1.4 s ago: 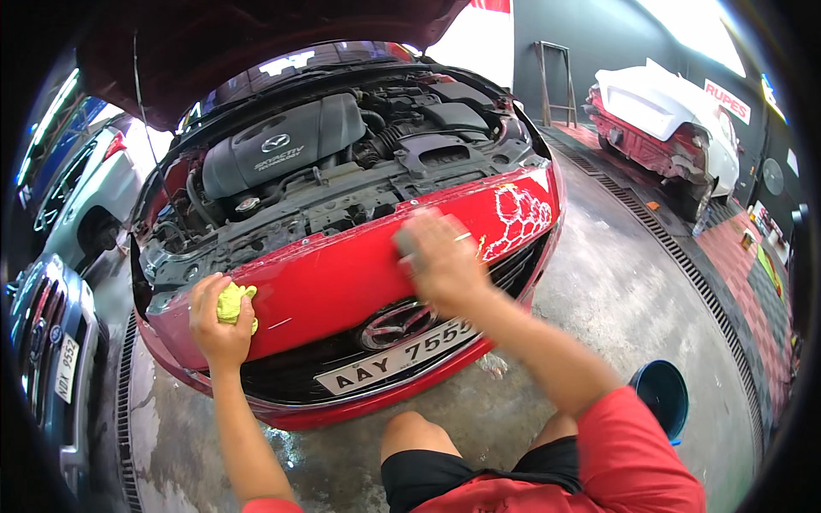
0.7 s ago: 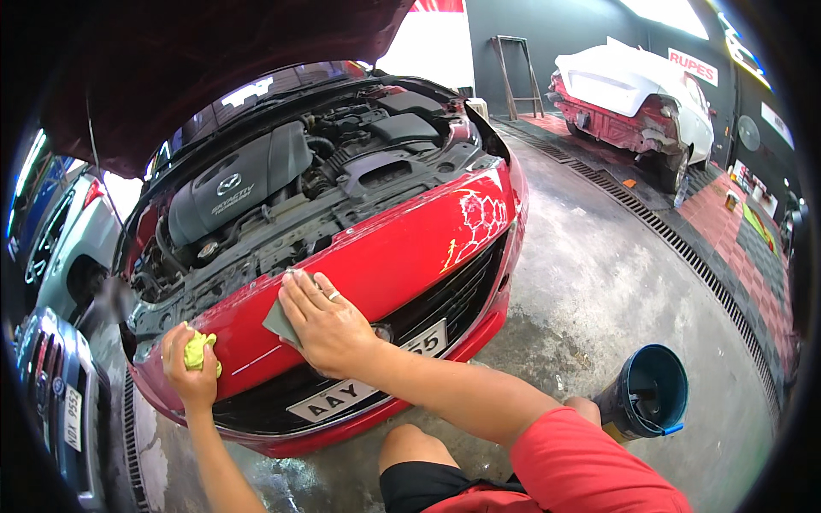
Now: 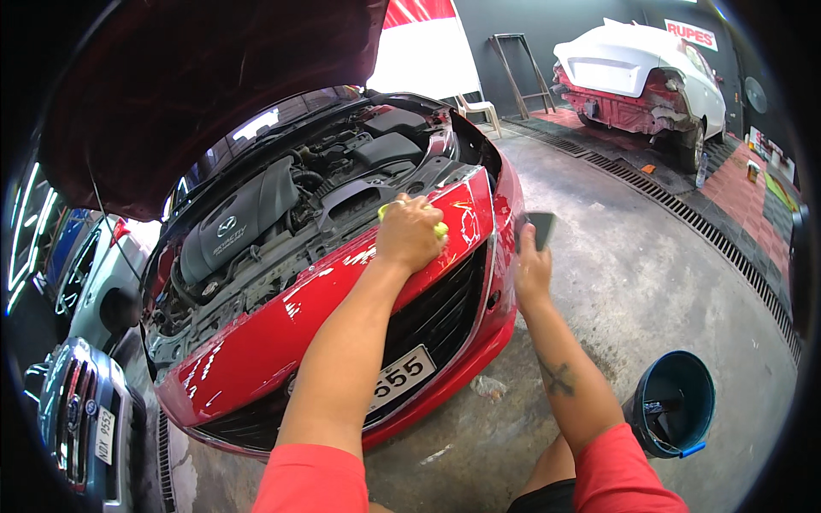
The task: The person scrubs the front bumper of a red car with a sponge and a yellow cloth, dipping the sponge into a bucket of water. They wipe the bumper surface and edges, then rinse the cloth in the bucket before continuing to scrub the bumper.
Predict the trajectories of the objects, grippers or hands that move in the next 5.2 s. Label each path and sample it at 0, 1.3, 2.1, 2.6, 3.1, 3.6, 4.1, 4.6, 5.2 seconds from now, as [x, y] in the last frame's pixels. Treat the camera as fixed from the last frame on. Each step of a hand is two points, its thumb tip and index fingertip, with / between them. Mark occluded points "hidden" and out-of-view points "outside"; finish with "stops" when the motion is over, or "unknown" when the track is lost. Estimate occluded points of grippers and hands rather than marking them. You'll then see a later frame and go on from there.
yellow cloth: [434, 227] [255, 316] [247, 321] [245, 321] [256, 314] [244, 320] stops
gray scrubbing sponge pad: [536, 230] [479, 190] [486, 249] [479, 221] [475, 196] [444, 227] [482, 189] [482, 202] [478, 216]
left hand: [443, 232]/[430, 225] [263, 307]/[250, 311] [254, 313]/[242, 315] [254, 313]/[242, 314] [265, 309]/[253, 311] [253, 313]/[240, 315] [262, 310]/[250, 312] stops
right hand: [519, 228]/[515, 225] [472, 195]/[470, 179] [483, 251]/[478, 227] [477, 222]/[475, 199] [473, 202]/[475, 189] [454, 234]/[452, 205] [476, 191]/[478, 175] [474, 200]/[479, 184] [484, 227]/[478, 207]

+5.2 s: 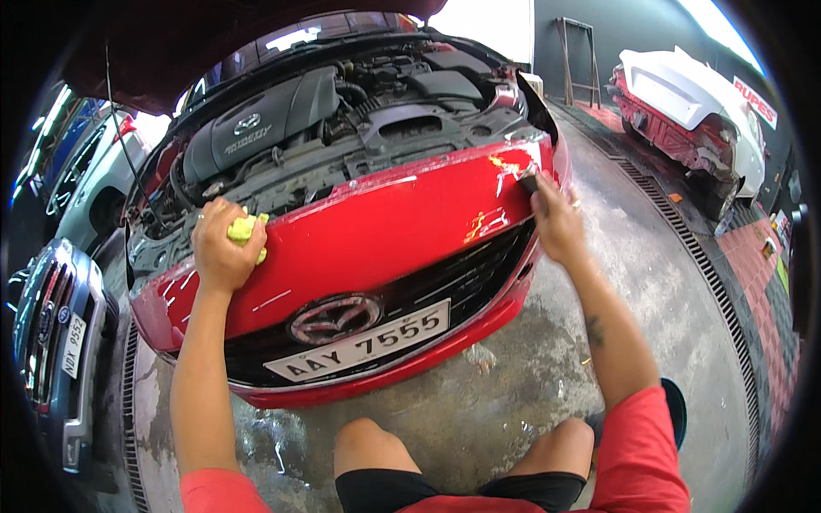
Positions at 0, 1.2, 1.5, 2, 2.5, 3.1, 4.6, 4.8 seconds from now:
yellow cloth: [245, 231] [352, 241] [511, 174] [501, 226] [184, 290] [173, 277] [166, 275] [164, 277]
gray scrubbing sponge pad: [530, 183] [671, 407] hidden hidden hidden [636, 342] [592, 229] [515, 225]
left hand: [258, 223]/[241, 224] [377, 252]/[359, 247] [514, 180]/[507, 166] [506, 229]/[501, 218] [186, 280]/[176, 285] [178, 261]/[169, 265] [171, 260]/[162, 265] [170, 262]/[161, 268]
right hand: [534, 197]/[531, 175] [670, 408]/[673, 407] [633, 441]/[637, 435] [625, 454]/[629, 450] [645, 443]/[645, 442] [636, 348]/[637, 337] [588, 234]/[599, 232] [532, 235]/[535, 224]

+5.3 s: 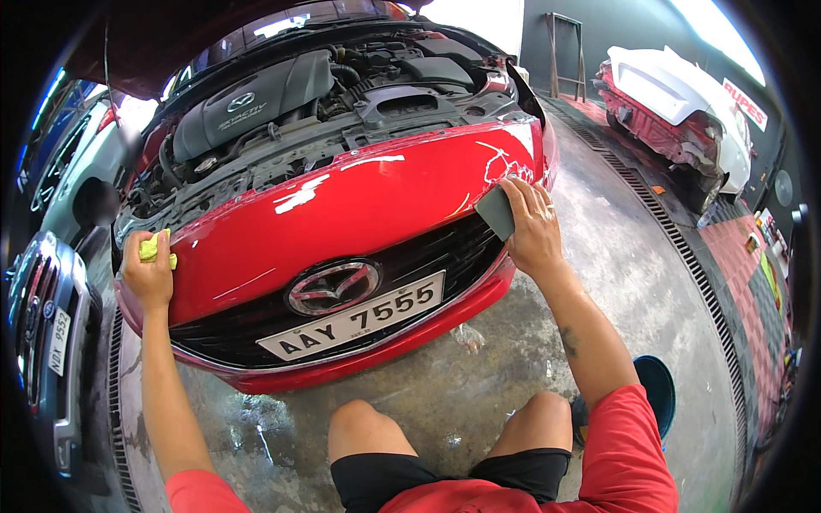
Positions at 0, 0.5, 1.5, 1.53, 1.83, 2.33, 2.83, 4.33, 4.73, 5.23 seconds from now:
gray scrubbing sponge pad: [498, 212] [362, 272] [320, 289] [362, 270] [331, 266] [463, 206] [485, 222] [371, 277] [282, 311] [229, 317]
right hand: [515, 225]/[503, 181] [379, 272]/[364, 231] [338, 291]/[304, 261] [371, 272]/[343, 241] [362, 266]/[337, 224] [454, 219]/[455, 183] [474, 235]/[471, 196] [388, 278]/[361, 245] [309, 311]/[284, 276] [257, 319]/[231, 287]

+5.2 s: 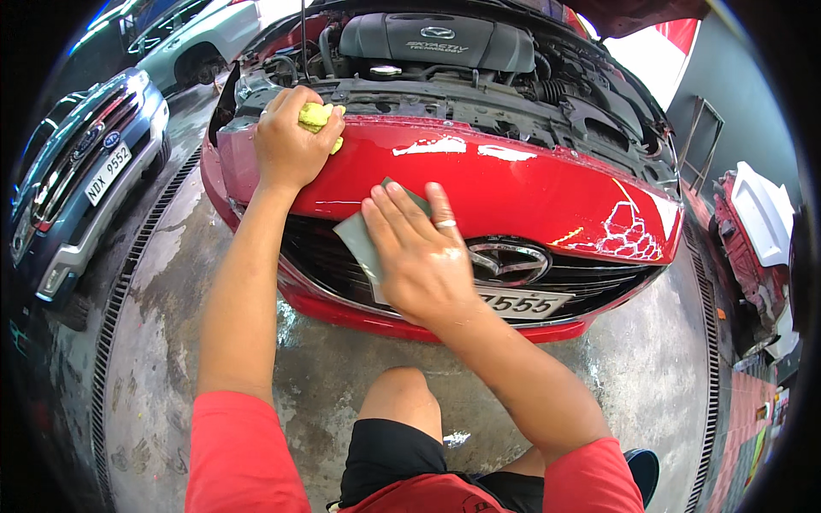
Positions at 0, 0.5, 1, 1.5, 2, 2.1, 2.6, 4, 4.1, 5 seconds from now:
yellow cloth: [318, 119] [315, 125] [320, 131] [351, 142] [618, 199] [604, 191] [609, 189] [632, 425] [628, 470] [646, 465]
gray scrubbing sponge pad: [368, 235] [429, 209] [524, 195] [645, 207] [612, 213] [629, 218] [677, 232] [637, 479] [629, 475] [603, 490]
left hand: [336, 110]/[315, 108] [331, 114]/[315, 110] [341, 122]/[326, 115] [384, 160]/[384, 144] [614, 204]/[615, 192] [607, 199]/[608, 185] [609, 200]/[609, 187] [630, 436]/[635, 422] [622, 478]/[631, 465] [636, 477]/[649, 454]
right hand: [401, 252]/[388, 205] [450, 230]/[454, 179] [531, 206]/[554, 169] [629, 210]/[636, 190] [628, 227]/[637, 197] [639, 224]/[646, 199] [666, 226]/[673, 210] [629, 491]/[635, 485] [624, 485]/[626, 479] [603, 491]/[603, 492]

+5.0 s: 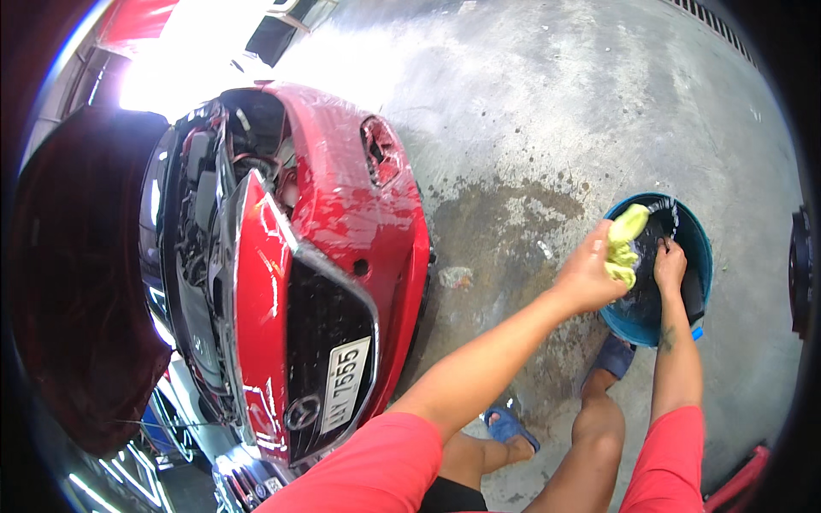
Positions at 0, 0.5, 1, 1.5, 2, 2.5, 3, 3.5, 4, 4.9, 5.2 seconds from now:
yellow cloth: [623, 244] [371, 362] [294, 402] [246, 385] [257, 373] stops
gray scrubbing sponge pad: [663, 240] [647, 249] [424, 381] [281, 302] [280, 262] [276, 260] [273, 269] [271, 277] [269, 284] hidden hidden
left hand: [620, 281]/[613, 224] [344, 336]/[387, 319] [294, 396]/[294, 370] [254, 391]/[242, 376] [270, 378]/[251, 363] stops
right hand: [663, 243]/[668, 237] [648, 247]/[652, 244] [423, 382]/[430, 368] [277, 327]/[276, 302] [273, 295]/[283, 264] [273, 295]/[278, 266] [273, 276]/[279, 246] [262, 278]/[269, 247] [262, 301]/[268, 270] [278, 260]/[279, 224] [266, 247]/[264, 215]

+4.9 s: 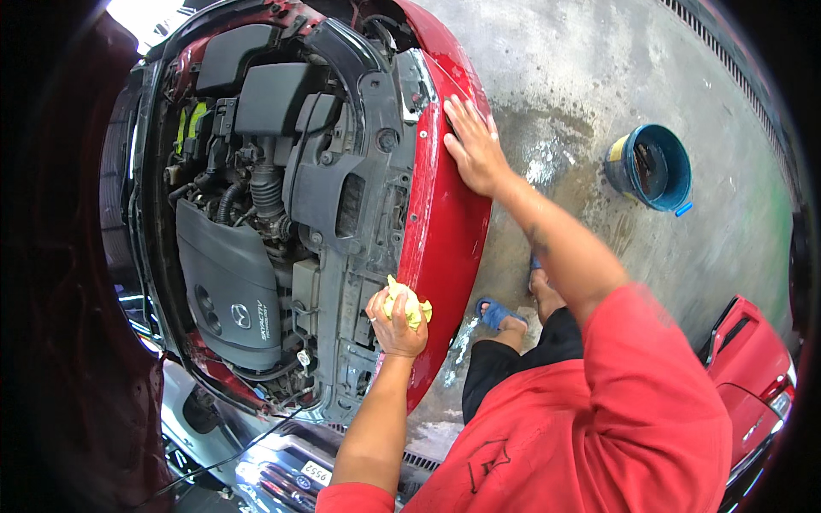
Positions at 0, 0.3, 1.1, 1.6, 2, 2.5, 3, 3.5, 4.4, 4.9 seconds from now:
yellow cloth: [405, 304] [401, 306] [397, 299] [392, 298] [402, 295] [398, 303] [398, 304] [385, 347] [364, 405] [364, 405]
gray scrubbing sponge pad: hidden hidden [450, 232] [447, 257] [464, 219] [466, 192] [441, 289] [420, 362] [426, 324] [410, 360]
left hand: [417, 307]/[403, 293] [414, 308]/[399, 294] [410, 297]/[395, 281] [416, 293]/[396, 279] [415, 295]/[398, 277] [414, 302]/[398, 288] [426, 303]/[399, 289] [405, 340]/[385, 335] [377, 399]/[365, 396] [377, 398]/[366, 395]
right hand: [448, 149]/[448, 112] [438, 133]/[433, 101] [435, 270]/[445, 236] [429, 292]/[443, 260] [442, 259]/[457, 226] [451, 233]/[466, 197] [449, 127]/[460, 95] [405, 379]/[409, 356] [398, 348]/[413, 327] [390, 376]/[403, 357]

